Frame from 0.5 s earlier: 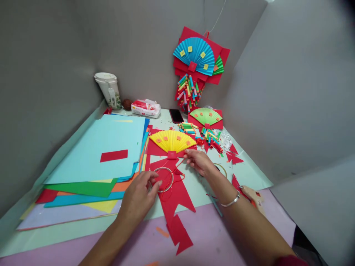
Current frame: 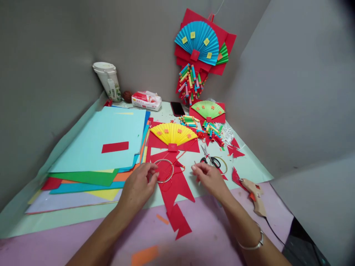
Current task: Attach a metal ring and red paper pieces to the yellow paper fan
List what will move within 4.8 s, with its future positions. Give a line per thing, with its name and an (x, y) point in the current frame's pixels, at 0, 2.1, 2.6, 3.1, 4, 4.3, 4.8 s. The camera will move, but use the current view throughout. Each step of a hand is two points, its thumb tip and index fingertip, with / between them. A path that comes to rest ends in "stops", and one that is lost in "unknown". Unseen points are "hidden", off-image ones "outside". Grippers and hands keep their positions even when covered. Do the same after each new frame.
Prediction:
small red paper roll with orange band: (180, 169) (180, 169) (180, 169) (180, 168) (177, 181) stops
left hand: (157, 172)/(158, 171) (158, 175)/(161, 176) (166, 173)/(168, 173) (167, 174)/(167, 172) (176, 187)/(176, 182) (177, 188)/(177, 184) (173, 185)/(176, 186)
right hand: (193, 167)/(193, 172) (241, 195)/(236, 193) (192, 173)/(191, 169) (183, 166)/(181, 167) (183, 183)/(180, 180) (183, 184)/(180, 181) (182, 186)/(179, 176)

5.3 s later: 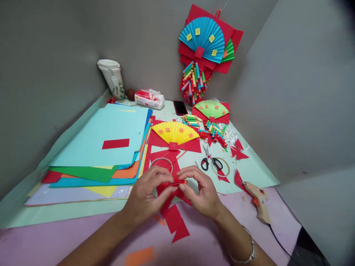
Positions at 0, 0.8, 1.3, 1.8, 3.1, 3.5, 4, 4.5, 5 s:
left hand: (172, 185)/(175, 184) (172, 179)/(170, 181) (175, 181)/(175, 182) (175, 182)/(176, 183) (174, 182)/(175, 183) (175, 182)/(175, 184) (173, 178)/(171, 178) (172, 176)/(170, 177) (175, 179)/(172, 178)

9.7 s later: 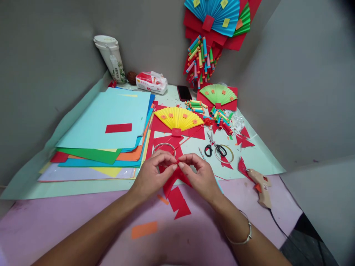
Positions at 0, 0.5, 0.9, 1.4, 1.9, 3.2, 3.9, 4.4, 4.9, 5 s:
small red paper roll with orange band: (179, 162) (179, 163) (179, 162) (179, 161) (176, 159) (176, 162) (167, 158) (159, 155) (165, 159) (166, 159)
left hand: (177, 165)/(177, 165) (177, 165)/(176, 166) (178, 166)/(176, 168) (178, 163)/(175, 164) (172, 158)/(171, 160) (174, 161)/(174, 164) (166, 155)/(166, 156) (161, 152)/(160, 152) (165, 155)/(164, 158) (166, 156)/(165, 159)
right hand: (181, 165)/(179, 161) (182, 162)/(181, 161) (182, 164)/(179, 163) (184, 160)/(180, 161) (180, 165)/(180, 153) (177, 166)/(176, 161) (189, 169)/(189, 152) (203, 122)/(202, 120) (180, 109)/(180, 108) (179, 109)/(179, 109)

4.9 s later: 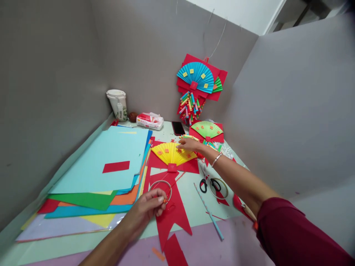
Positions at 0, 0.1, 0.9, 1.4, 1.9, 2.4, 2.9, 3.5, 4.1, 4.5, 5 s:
yellow paper fan on red backing: (172, 154) (173, 154) (176, 146) (190, 123) (195, 140) (180, 160) (150, 149) (148, 158) (150, 161) (147, 160) (145, 160)
thin red string: (179, 178) (179, 177) (181, 184) (189, 179) (202, 166) stops
left hand: (166, 197)/(165, 200) (166, 198)/(165, 201) (168, 200)/(167, 202) (172, 202)/(171, 199) (165, 197)/(163, 183) (165, 166)/(170, 158) (144, 164)/(149, 155) (141, 176)/(144, 167) (143, 180)/(145, 169) (139, 180)/(142, 171) (138, 180)/(140, 171)
right hand: (178, 145)/(177, 144) (177, 145)/(176, 144) (184, 137)/(185, 136) (206, 117)/(205, 118) (211, 133)/(208, 133) (195, 150)/(193, 149) (191, 177)/(192, 178) (205, 173)/(204, 177) (185, 178)/(183, 181) (212, 174)/(211, 175) (223, 172)/(221, 175)

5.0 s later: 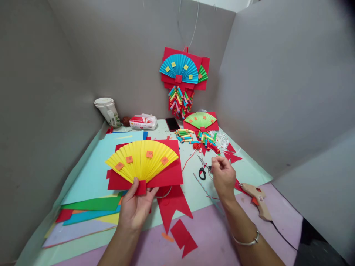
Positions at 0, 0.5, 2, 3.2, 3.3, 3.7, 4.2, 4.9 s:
yellow paper fan on red backing: (142, 161) (142, 161) (147, 164) (147, 164) (150, 165) (155, 168) (159, 170) (162, 170)
left hand: (138, 180)/(138, 172) (138, 180)/(138, 171) (147, 185)/(145, 177) (153, 186)/(149, 186) (156, 186)/(155, 183) (160, 188)/(162, 178) (162, 189)/(159, 173) (161, 190)/(157, 173)
right hand: (214, 159)/(213, 162) (234, 151)/(235, 154) (187, 158)/(188, 163) (236, 149)/(234, 150) (257, 153)/(252, 156) unknown

